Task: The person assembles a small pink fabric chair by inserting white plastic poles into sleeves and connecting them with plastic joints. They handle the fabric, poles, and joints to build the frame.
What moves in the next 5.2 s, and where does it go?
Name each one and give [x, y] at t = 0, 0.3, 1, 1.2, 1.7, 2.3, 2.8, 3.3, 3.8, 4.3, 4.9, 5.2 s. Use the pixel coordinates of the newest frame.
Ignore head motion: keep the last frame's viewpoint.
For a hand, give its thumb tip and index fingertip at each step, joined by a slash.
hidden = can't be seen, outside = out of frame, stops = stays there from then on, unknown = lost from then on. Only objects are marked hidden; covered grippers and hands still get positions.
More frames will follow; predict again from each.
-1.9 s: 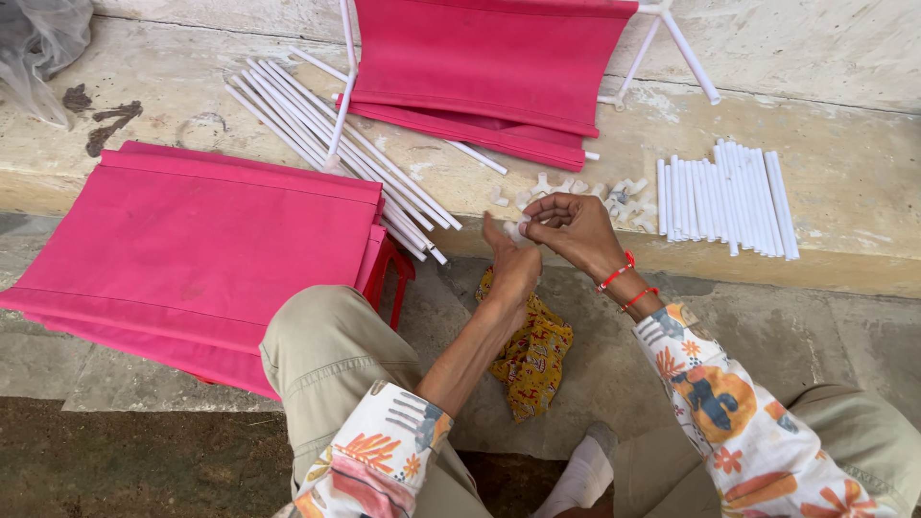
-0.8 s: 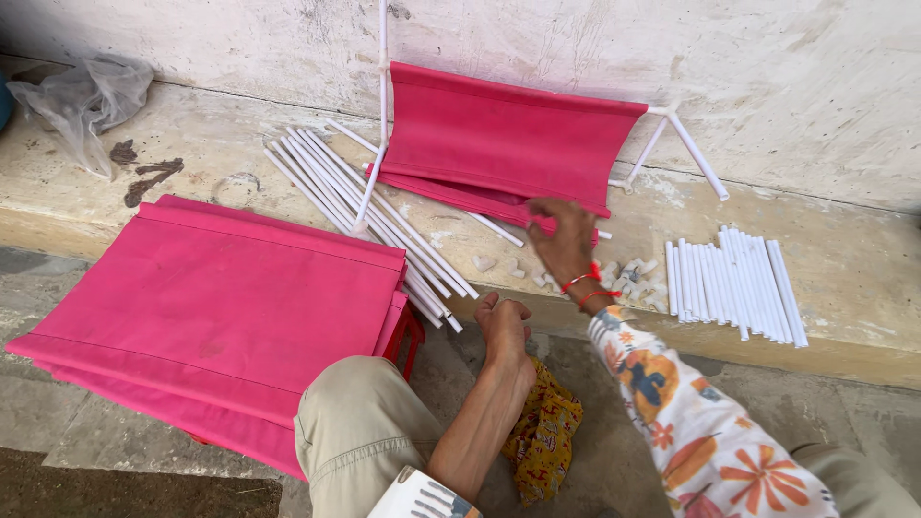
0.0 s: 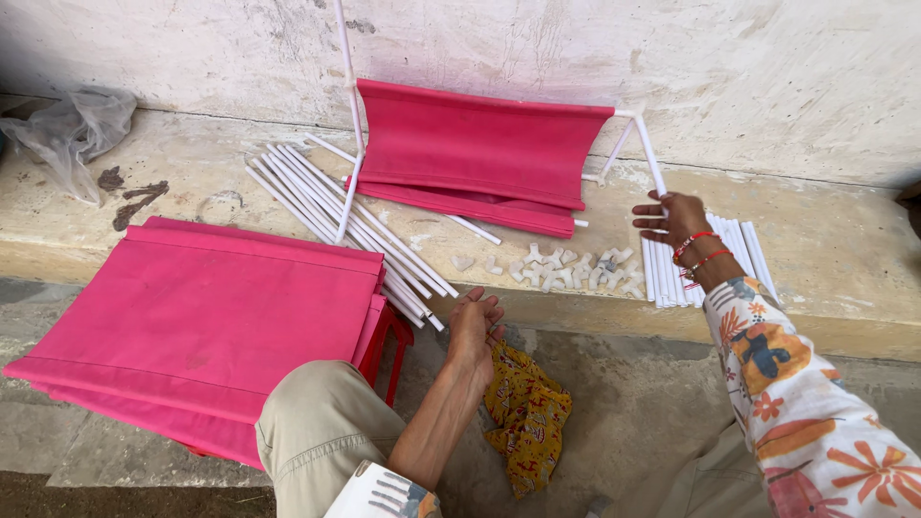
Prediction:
short white plastic pole: [652, 158] [647, 188] [650, 194] [657, 181] [659, 185] [651, 198] [681, 203] [838, 254] [787, 257] [780, 272] stops
left hand: [491, 307]/[483, 290] [529, 316]/[525, 295] [644, 137]/[632, 108] [646, 129]/[631, 114] [641, 127]/[631, 116] [638, 121]/[626, 120] [654, 124]/[661, 88] [695, 242]/[694, 219] [690, 275]/[685, 256] [682, 275]/[680, 255] [626, 256]/[625, 226] [590, 251]/[589, 211]
right hand: [666, 198]/[649, 196] [645, 233]/[634, 226] [651, 213]/[616, 218] [653, 205]/[618, 208] [645, 212]/[637, 216] [626, 223]/[622, 217] [672, 239]/[664, 225] [831, 297]/[830, 292] [780, 301]/[783, 292] [782, 311]/[790, 297] [742, 262]/[750, 241] [688, 232]/[691, 210]

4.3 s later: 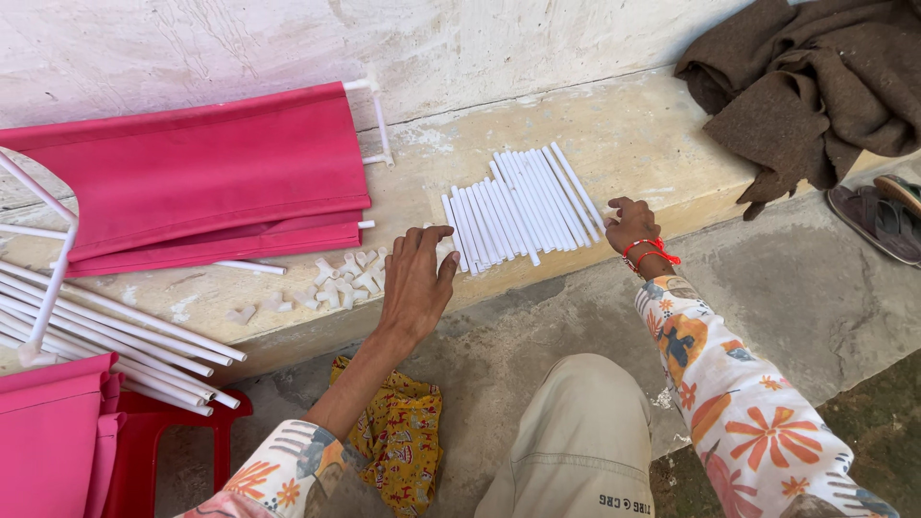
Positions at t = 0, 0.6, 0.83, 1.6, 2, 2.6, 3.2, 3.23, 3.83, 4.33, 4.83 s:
long white plastic pole: [367, 224] [367, 224] [367, 224] hidden hidden [373, 229] [386, 224] [390, 223] [556, 214] [460, 204] [259, 327]
left hand: [453, 256]/[448, 233] [369, 269]/[358, 233] [329, 279]/[309, 233] [258, 346]/[246, 338] [202, 367]/[189, 356] [254, 328]/[269, 293] [323, 247]/[324, 229] [323, 247]/[325, 230] [320, 259]/[320, 240] [334, 342]/[321, 320] [251, 462]/[236, 439]
right hand: [607, 223]/[611, 206] [531, 204]/[532, 179] [449, 204]/[445, 177] [311, 281]/[295, 261] [326, 274]/[312, 268] [386, 232]/[374, 221] [427, 225]/[413, 219] [437, 223]/[422, 217] [702, 209]/[692, 205] [627, 242]/[618, 229] [428, 352]/[420, 342]

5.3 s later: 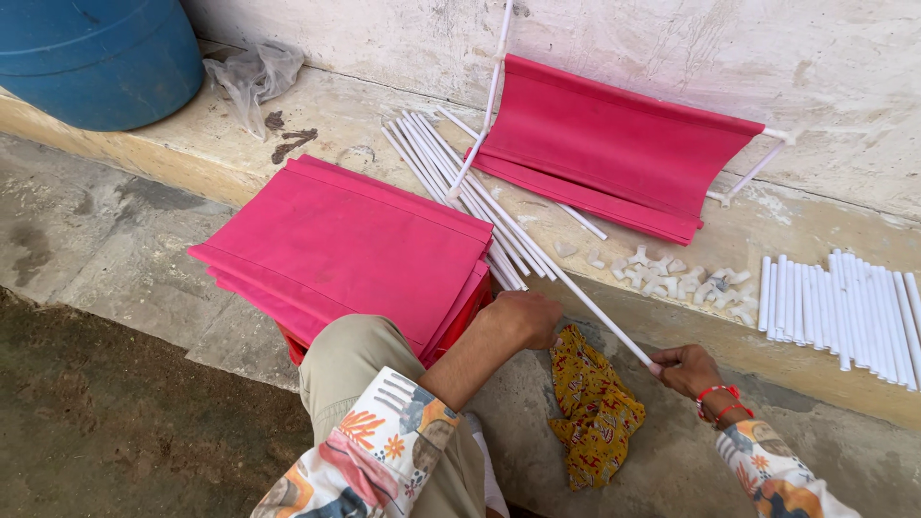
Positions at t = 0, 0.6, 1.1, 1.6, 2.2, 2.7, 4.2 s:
long white plastic pole: [561, 275] [489, 199] hidden hidden hidden hidden hidden
left hand: [556, 348]/[541, 328] [549, 322]/[546, 306] [582, 288]/[573, 263] [478, 230]/[481, 233] [455, 208]/[453, 191] [469, 197]/[468, 130] [616, 204]/[650, 121]
right hand: [651, 368]/[650, 359] [548, 265]/[547, 247] [611, 215]/[602, 200] [557, 212]/[557, 202] [439, 196]/[458, 172] [465, 189]/[485, 151] [855, 207]/[908, 154]

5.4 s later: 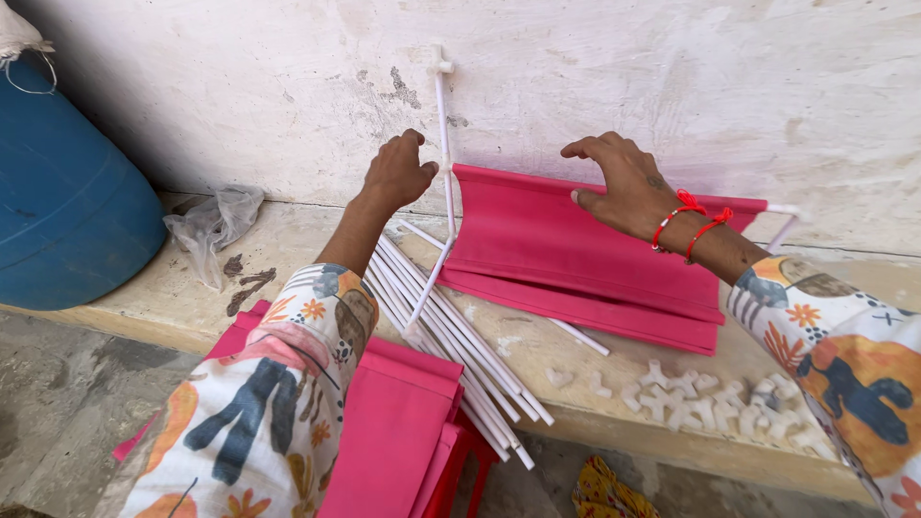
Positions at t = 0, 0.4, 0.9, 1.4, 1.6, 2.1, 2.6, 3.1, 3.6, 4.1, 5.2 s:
short white plastic pole: [442, 119] [442, 119] [434, 142] [448, 146] [450, 141] [463, 141] [510, 177] [584, 234] [745, 302] [799, 366] [750, 441]
white plastic joint: [440, 63] [440, 63] [432, 84] [457, 100] [451, 88] [468, 95] [541, 142] [660, 220] outside outside outside
pink fabric and pole frame: [590, 248] [580, 266] [584, 261] [586, 257] [592, 254] [596, 254] [597, 262] stops
left hand: [435, 168]/[416, 140] [445, 161]/[426, 147] [444, 178]/[442, 181] [442, 179]/[440, 183] [445, 179]/[443, 182] [450, 178]/[449, 179] [444, 176]/[435, 170] [539, 219]/[542, 166] [896, 455]/[895, 422] outside [837, 446]/[861, 446]
right hand: [573, 199]/[567, 157] [496, 173]/[495, 146] [387, 122]/[428, 76] [425, 117]/[430, 112] [438, 113]/[431, 109] [453, 101]/[450, 102] [472, 83]/[463, 77] [612, 243]/[605, 188] outside/[877, 418] outside outside

